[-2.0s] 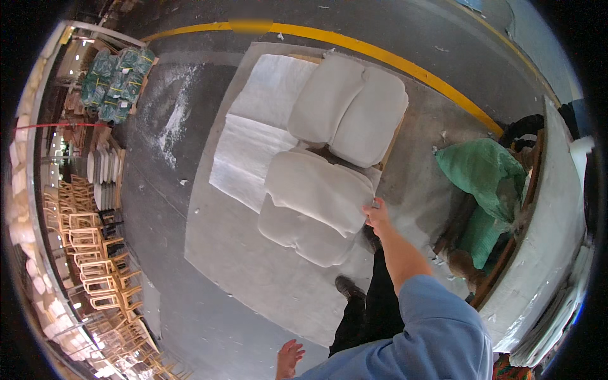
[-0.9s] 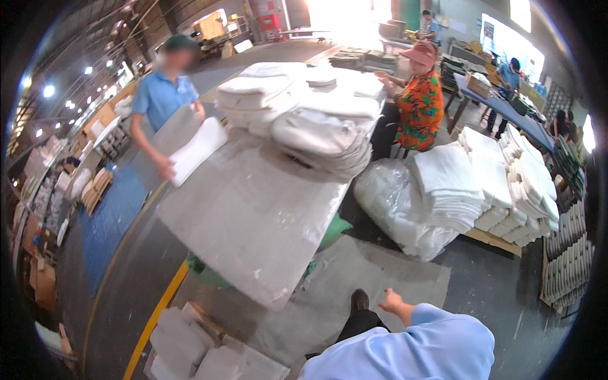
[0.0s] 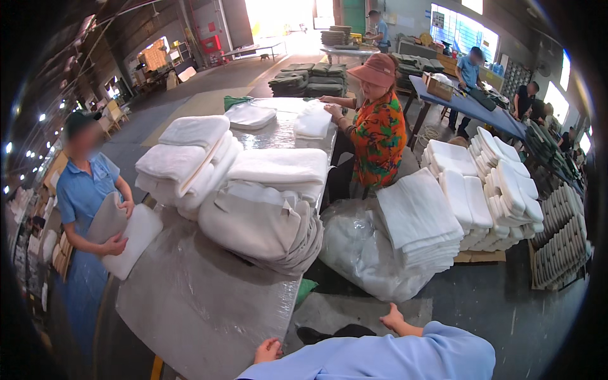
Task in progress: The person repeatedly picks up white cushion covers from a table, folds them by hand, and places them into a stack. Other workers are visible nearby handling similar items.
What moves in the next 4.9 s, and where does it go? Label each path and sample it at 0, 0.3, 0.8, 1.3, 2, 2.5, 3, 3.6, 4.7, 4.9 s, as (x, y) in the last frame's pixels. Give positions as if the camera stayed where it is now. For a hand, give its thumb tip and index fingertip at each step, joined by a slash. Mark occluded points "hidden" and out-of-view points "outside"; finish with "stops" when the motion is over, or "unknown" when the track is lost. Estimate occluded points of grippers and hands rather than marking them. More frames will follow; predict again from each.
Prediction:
white rectangular cushion pad: (277, 165) (277, 165) (277, 165) (277, 165) (277, 165) (277, 165) (281, 162) (281, 152) (276, 160) (279, 159)
left hand: (281, 338)/(280, 334) (254, 306)/(254, 301) (263, 245)/(257, 234) (286, 247)/(278, 234) stops
right hand: (381, 317)/(395, 300) (356, 273)/(366, 256) (272, 222)/(266, 214) (287, 229)/(282, 224) (338, 165)/(340, 163) (331, 171)/(334, 173) (332, 166)/(332, 171) (322, 147)/(324, 157) (312, 158)/(313, 162) (313, 159)/(314, 162)

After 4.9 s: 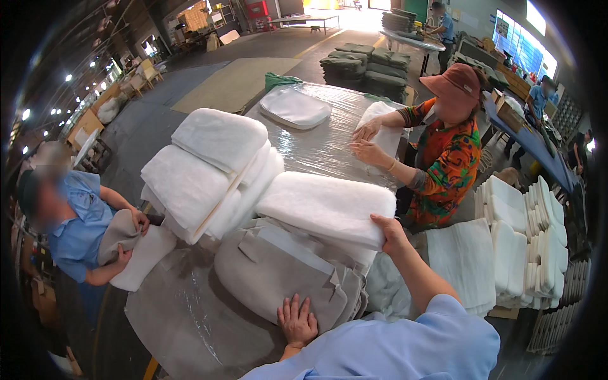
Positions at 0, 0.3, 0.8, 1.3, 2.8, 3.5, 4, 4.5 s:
white rectangular cushion pad: (327, 207) (326, 208) (326, 208) (327, 209) (325, 208) (328, 209) (344, 209) (311, 283)
right hand: (370, 214)/(369, 211) (370, 215)/(369, 213) (369, 216)/(368, 213) (370, 216)/(369, 214) (369, 218)/(370, 215) (370, 219)/(373, 214) (402, 231)/(401, 220) (393, 291)/(387, 269)

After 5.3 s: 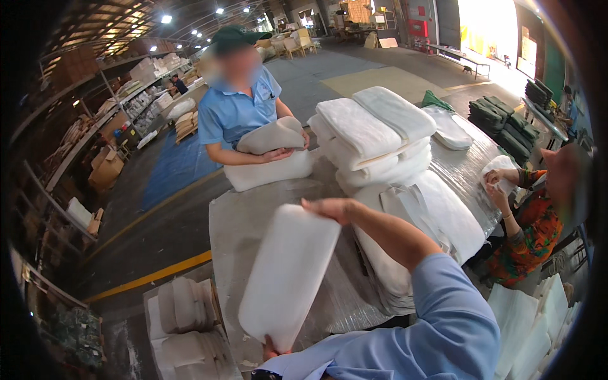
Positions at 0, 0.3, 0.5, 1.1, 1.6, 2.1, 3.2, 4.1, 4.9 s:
white rectangular cushion pad: (290, 275) (293, 277) (293, 277) (309, 283) stops
left hand: (266, 331)/(268, 325) (302, 339)/(299, 336) (261, 326)/(263, 329) (305, 313)/(299, 311) (291, 322)/(287, 323) (291, 241)/(290, 232) (301, 231)/(303, 232) (301, 230)/(302, 232) (307, 253)/(303, 236)
right hand: (300, 200)/(296, 221) (319, 213)/(320, 211) (335, 263)/(336, 265) (341, 287)/(343, 283) (345, 287)/(342, 295) (337, 265)/(337, 270) (303, 234)/(306, 235) (307, 233)/(310, 236) (315, 253)/(316, 251)

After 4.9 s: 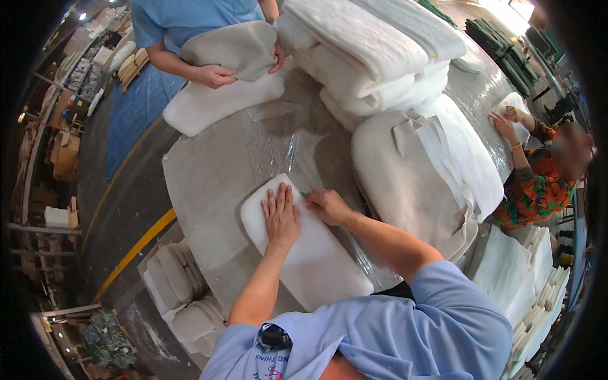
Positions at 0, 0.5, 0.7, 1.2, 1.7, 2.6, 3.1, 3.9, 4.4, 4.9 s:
left hand: (296, 207)/(288, 184) (296, 206)/(287, 184) (295, 206)/(285, 184) (315, 238)/(304, 216) (314, 237)/(304, 215) (332, 259)/(320, 237) (329, 266)/(317, 243) (346, 274)/(333, 249) (344, 273)/(331, 248) (359, 287)/(353, 257)
right hand: (307, 207)/(308, 204) (305, 215)/(304, 210) (326, 226)/(326, 224) (313, 227)/(312, 222) (321, 242)/(319, 232) (352, 261)/(352, 256) (336, 271)/(335, 257) (347, 276)/(348, 269) (355, 281)/(356, 270) (364, 275)/(365, 271)

